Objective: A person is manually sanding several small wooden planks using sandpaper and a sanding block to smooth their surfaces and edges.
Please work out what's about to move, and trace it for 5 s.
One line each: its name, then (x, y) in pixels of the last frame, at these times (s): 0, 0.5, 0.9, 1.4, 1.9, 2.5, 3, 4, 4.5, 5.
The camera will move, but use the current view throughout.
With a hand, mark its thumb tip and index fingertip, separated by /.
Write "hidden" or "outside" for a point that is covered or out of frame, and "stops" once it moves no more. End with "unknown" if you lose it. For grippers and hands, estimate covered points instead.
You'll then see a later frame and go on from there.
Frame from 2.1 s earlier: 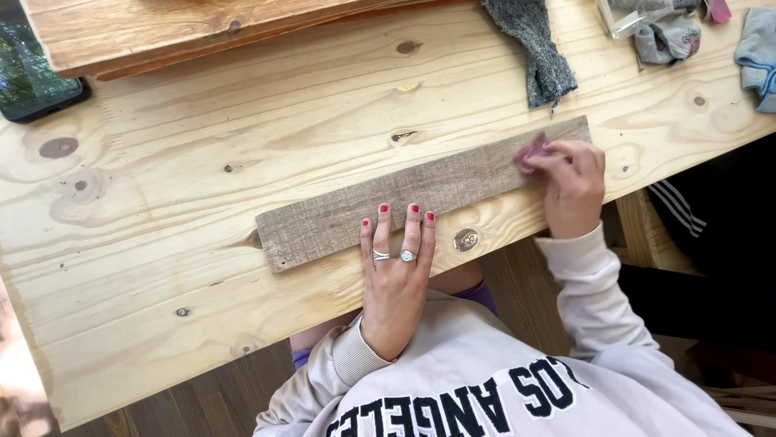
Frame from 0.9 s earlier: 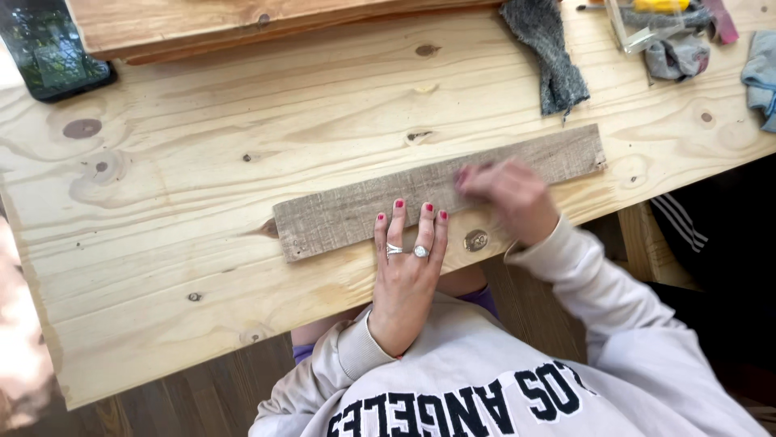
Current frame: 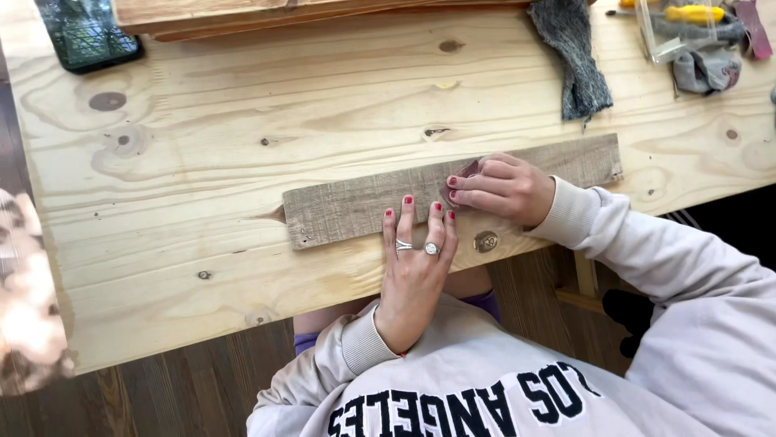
small pink sandpaper piece: (463, 181) (459, 174) (451, 182) (534, 154) (582, 158) (526, 189) (510, 196) (494, 180) (521, 159) (489, 169)
weathered rectangular wooden plank: (452, 192) (454, 188) (455, 189) (455, 189) (464, 189) (472, 189) (471, 190) (476, 189) stops
left hand: (434, 237)/(451, 214) (434, 236)/(449, 214) (433, 237)/(449, 214) (431, 241)/(451, 214) (434, 239)/(458, 212) (443, 246)/(462, 213) stops
right hand: (461, 192)/(456, 190) (455, 194)/(452, 187) (447, 195)/(436, 194) (537, 152)/(523, 155) (583, 160)/(569, 160) (527, 193)/(520, 191) (527, 202)/(509, 205) (506, 184)/(489, 188) (524, 165)/(507, 171) (489, 177)/(483, 180)

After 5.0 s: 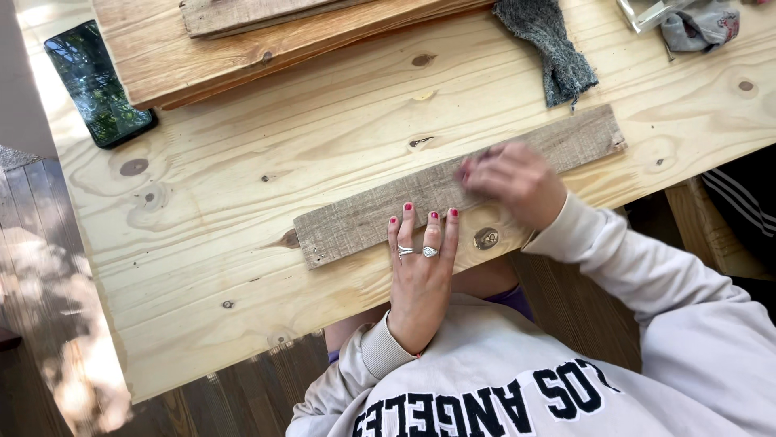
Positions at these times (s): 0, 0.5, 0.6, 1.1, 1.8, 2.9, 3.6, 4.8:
small pink sandpaper piece: (470, 168) (468, 154) (458, 167) (481, 140) (494, 190) (497, 198) (561, 132) (572, 132)
left hand: (436, 244)/(454, 213) (436, 246)/(453, 213) (434, 246)/(452, 213) (435, 246)/(451, 214) (434, 245)/(455, 215) (466, 234)/(477, 207) (465, 235)/(484, 198) (464, 234)/(481, 201)
right hand: (470, 175)/(467, 179) (464, 170)/(463, 172) (458, 184)/(456, 186) (489, 142)/(478, 147) (511, 190)/(493, 196) (511, 200)/(490, 208) (561, 136)/(542, 140) (571, 136)/(556, 142)

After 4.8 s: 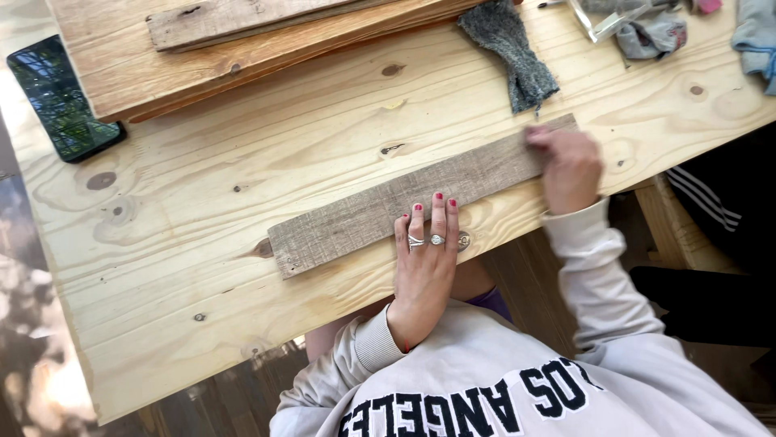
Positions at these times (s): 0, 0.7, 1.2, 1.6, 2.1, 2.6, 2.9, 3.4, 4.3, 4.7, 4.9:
small pink sandpaper piece: (537, 135) (547, 167) (498, 192) (512, 181) (536, 154) (523, 159) (509, 162) (541, 129) (479, 151) (487, 169) (553, 150)
right hand: (536, 139)/(523, 144) (553, 176)/(529, 178) (518, 191)/(494, 199) (532, 184)/(510, 190) (538, 160)/(518, 167) (540, 153)/(519, 161) (529, 157)/(510, 166) (544, 136)/(522, 140) (497, 147)/(476, 154) (507, 167)/(487, 172) (555, 158)/(535, 158)

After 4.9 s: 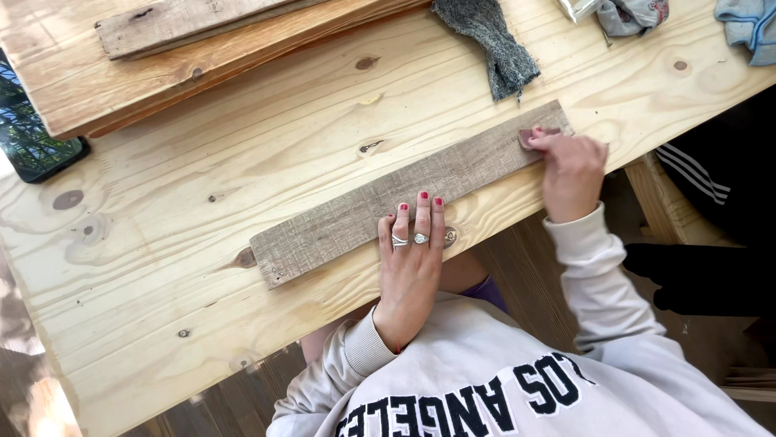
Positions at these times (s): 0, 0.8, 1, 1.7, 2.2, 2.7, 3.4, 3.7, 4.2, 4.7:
small pink sandpaper piece: (537, 137) (520, 158) (542, 126) (533, 107) (505, 142) hidden hidden hidden hidden hidden
weathered rectangular wooden plank: (415, 194) (415, 194) (413, 194) (404, 189) (406, 195) (349, 194) (344, 191) (342, 185) (344, 182) (343, 192)
left hand: (426, 231)/(437, 201) (428, 231)/(439, 201) (427, 230)/(438, 201) (427, 233)/(433, 201) (444, 271)/(438, 212) (462, 143)/(462, 140) (453, 146)/(458, 139) (458, 143)/(460, 142) (412, 154)/(413, 154) (402, 163)/(405, 158)
right hand: (539, 145)/(519, 146) (536, 162)/(517, 171) (547, 132)/(528, 144) (521, 123)/(526, 129) (554, 136)/(553, 123) (496, 163)/(501, 138) (484, 157)/(494, 141) stops

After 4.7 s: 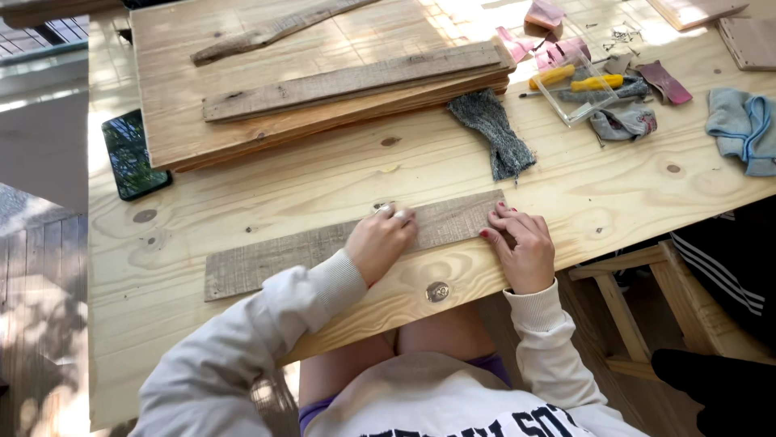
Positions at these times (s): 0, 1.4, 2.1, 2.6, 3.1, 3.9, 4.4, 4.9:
small pink sandpaper piece: hidden (474, 195) (430, 202) hidden hidden (431, 207) hidden hidden
left hand: (411, 226)/(415, 223) (469, 200)/(466, 204) (433, 202)/(428, 207) (461, 198)/(456, 202) (503, 190)/(505, 190) (430, 206)/(428, 209) (459, 202)/(454, 207) (475, 194)/(475, 200)

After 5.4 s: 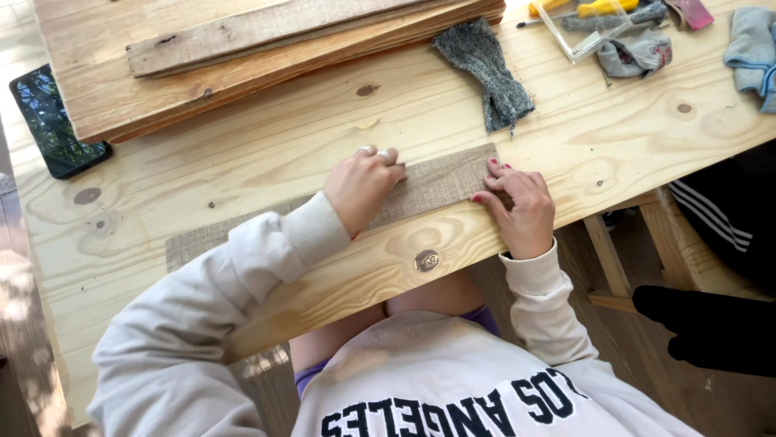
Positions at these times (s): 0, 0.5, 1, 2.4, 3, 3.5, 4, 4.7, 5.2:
small pink sandpaper piece: hidden hidden (477, 146) (363, 225) (342, 234) (292, 244) (264, 255) (333, 240) (274, 233)
weathered rectangular wooden plank: (336, 216) (335, 215) (338, 215) (321, 231) (332, 227) stops
left hand: (398, 176)/(398, 182) (410, 161)/(400, 167) (474, 142)/(472, 148) (369, 235)/(374, 231) (346, 243)/(352, 233) (300, 248)/(296, 244) (280, 260)/(279, 253) (343, 244)/(345, 236) (286, 235)/(288, 232)
right hand: (471, 194)/(486, 183) (471, 194)/(486, 183) (470, 193)/(486, 181) (430, 220)/(438, 161) (436, 218)/(449, 159) stops

